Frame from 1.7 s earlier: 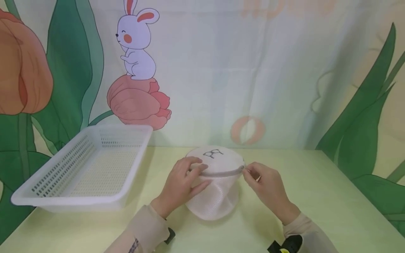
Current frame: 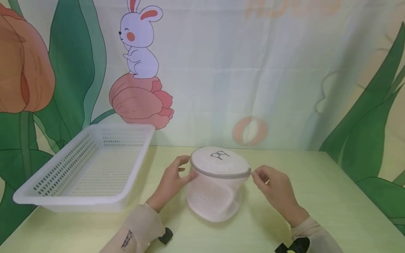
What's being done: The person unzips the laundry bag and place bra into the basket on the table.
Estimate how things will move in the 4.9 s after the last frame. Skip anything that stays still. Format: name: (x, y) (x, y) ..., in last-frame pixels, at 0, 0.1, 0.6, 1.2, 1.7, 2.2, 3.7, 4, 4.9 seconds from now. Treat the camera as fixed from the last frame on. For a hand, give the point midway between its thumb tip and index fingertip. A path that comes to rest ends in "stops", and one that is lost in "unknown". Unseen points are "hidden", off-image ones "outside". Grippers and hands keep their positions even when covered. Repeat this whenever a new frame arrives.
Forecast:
left hand: (195, 162) (195, 162) (195, 162) (198, 165) (198, 166) (199, 166) (202, 169) (202, 170) (200, 167)
right hand: (250, 171) (250, 172) (252, 171) (254, 170) (255, 167) (248, 162) (223, 175) (223, 176) (227, 175)

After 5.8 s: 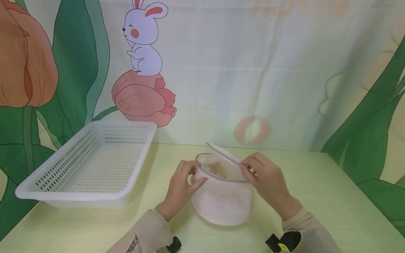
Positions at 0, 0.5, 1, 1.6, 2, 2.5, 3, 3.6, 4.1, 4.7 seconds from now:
right hand: (240, 162) (253, 156) (262, 155) (270, 159) (278, 161) (283, 165) (285, 171) (284, 178) stops

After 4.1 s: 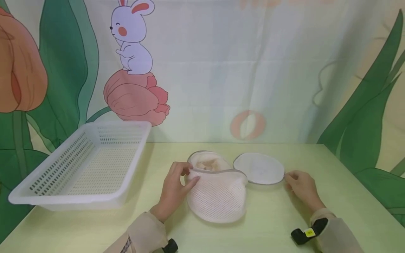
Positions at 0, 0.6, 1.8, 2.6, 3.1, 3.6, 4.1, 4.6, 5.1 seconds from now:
left hand: (196, 169) (196, 170) (196, 170) (196, 171) (196, 171) (196, 171) (195, 171) (197, 165) (207, 150)
right hand: (279, 173) (280, 173) (266, 166) (245, 171) (239, 176) (234, 182) stops

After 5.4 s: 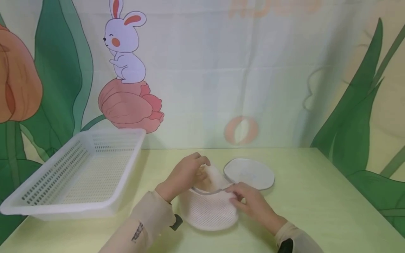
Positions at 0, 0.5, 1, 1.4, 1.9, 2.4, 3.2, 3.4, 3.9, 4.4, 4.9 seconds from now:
beige bra: (203, 178) (203, 178) (201, 181) (200, 182) (198, 182) (200, 180) (199, 177) (199, 176) (197, 174) (196, 171) (198, 167)
left hand: (207, 167) (203, 173) (200, 174) (198, 174) (197, 176) (198, 175) (196, 170) (195, 168) (192, 164) (190, 160) (186, 157)

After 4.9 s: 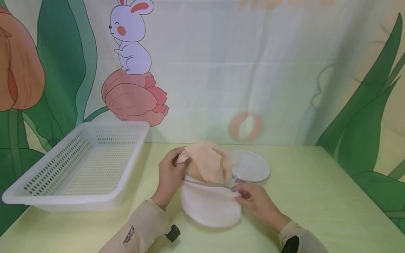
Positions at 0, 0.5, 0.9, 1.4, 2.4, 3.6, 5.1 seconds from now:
beige bra: (206, 164) (205, 162) (203, 161) (195, 152) (140, 138) (77, 152) (97, 177)
left hand: (191, 153) (187, 149) (183, 146) (174, 136) (121, 127) (62, 142) (101, 167)

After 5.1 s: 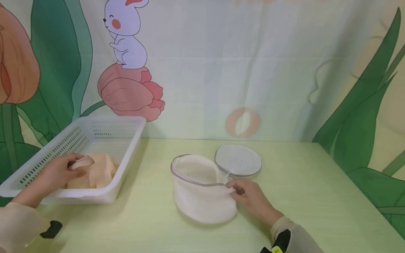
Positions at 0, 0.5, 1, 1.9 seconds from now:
left hand: (97, 162) (98, 159) (96, 156) (100, 154)

